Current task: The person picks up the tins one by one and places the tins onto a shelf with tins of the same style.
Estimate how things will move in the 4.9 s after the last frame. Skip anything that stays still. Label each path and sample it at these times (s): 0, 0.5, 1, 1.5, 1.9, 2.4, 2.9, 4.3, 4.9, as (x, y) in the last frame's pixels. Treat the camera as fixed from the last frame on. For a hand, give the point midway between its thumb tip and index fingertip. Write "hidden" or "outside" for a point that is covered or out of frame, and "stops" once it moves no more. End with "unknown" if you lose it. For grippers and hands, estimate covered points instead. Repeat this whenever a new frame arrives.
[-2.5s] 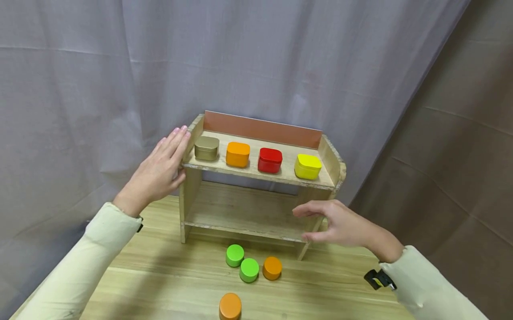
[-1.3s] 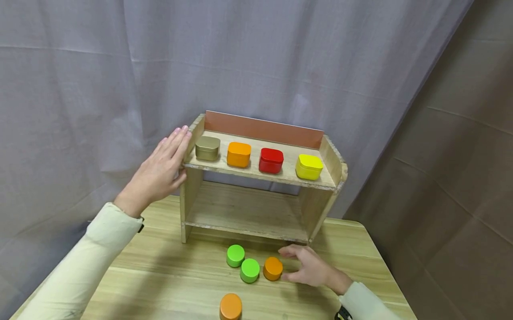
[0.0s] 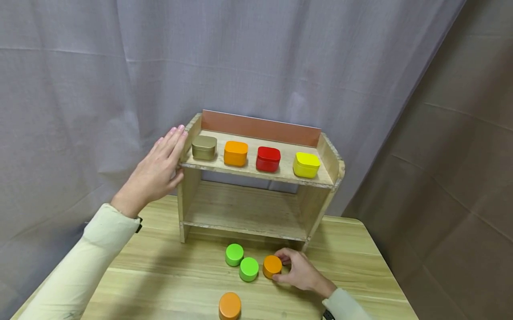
round orange tin: (273, 267) (271, 264) (264, 264) (249, 261) (235, 256) (220, 245) (207, 232) (200, 210) (199, 210)
right hand: (281, 266) (279, 265) (272, 264) (257, 261) (244, 256) (230, 245) (219, 232) (210, 211) (222, 212)

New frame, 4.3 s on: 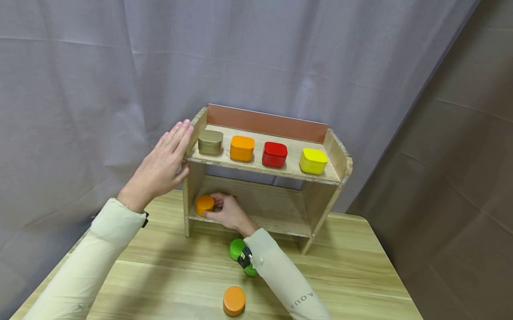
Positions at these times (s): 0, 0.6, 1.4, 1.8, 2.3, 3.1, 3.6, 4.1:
round orange tin: (234, 300) (234, 300) (234, 300) (234, 300) (234, 300) (234, 300) (235, 298) (236, 287)
right hand: (214, 206) (227, 207) (251, 243) (259, 269) (255, 287) (243, 299) (243, 296) (244, 286)

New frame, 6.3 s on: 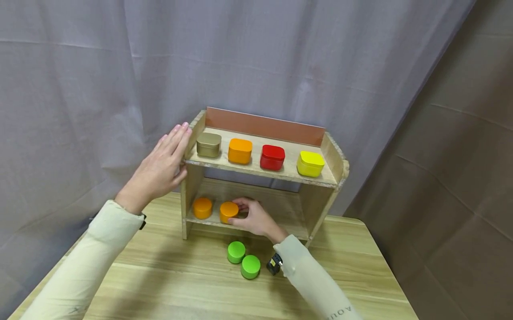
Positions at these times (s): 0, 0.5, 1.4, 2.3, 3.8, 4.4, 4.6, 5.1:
right hand: (238, 211) (237, 211) (241, 211) (256, 223) (259, 263) (260, 267) (261, 267) (265, 266)

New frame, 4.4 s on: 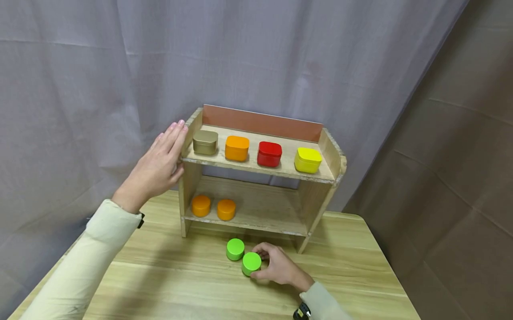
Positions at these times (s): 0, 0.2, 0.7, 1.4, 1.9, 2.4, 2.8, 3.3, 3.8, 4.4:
round green tin: (252, 263) (253, 263) (257, 263) (257, 251) (255, 236) (254, 224) (253, 217) stops
right hand: (259, 264) (260, 264) (264, 263) (265, 251) (263, 236) (261, 225) (261, 218) (261, 215) (263, 214) (275, 213)

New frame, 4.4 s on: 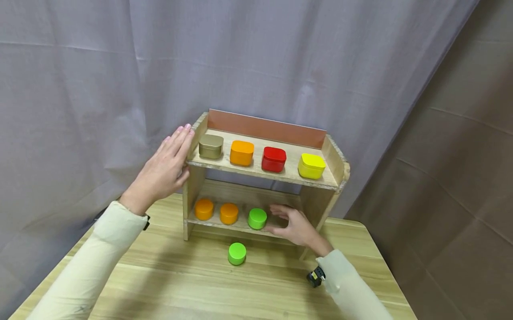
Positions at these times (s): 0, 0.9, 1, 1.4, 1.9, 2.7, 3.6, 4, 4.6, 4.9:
round green tin: (236, 253) (236, 253) (236, 253) (236, 253) (236, 253) (237, 254) (243, 261) (252, 264) (263, 264) (271, 261)
right hand: (277, 217) (279, 237) (277, 240) (267, 248) (259, 254) (247, 253) (251, 259) (259, 262) (271, 263) (278, 259)

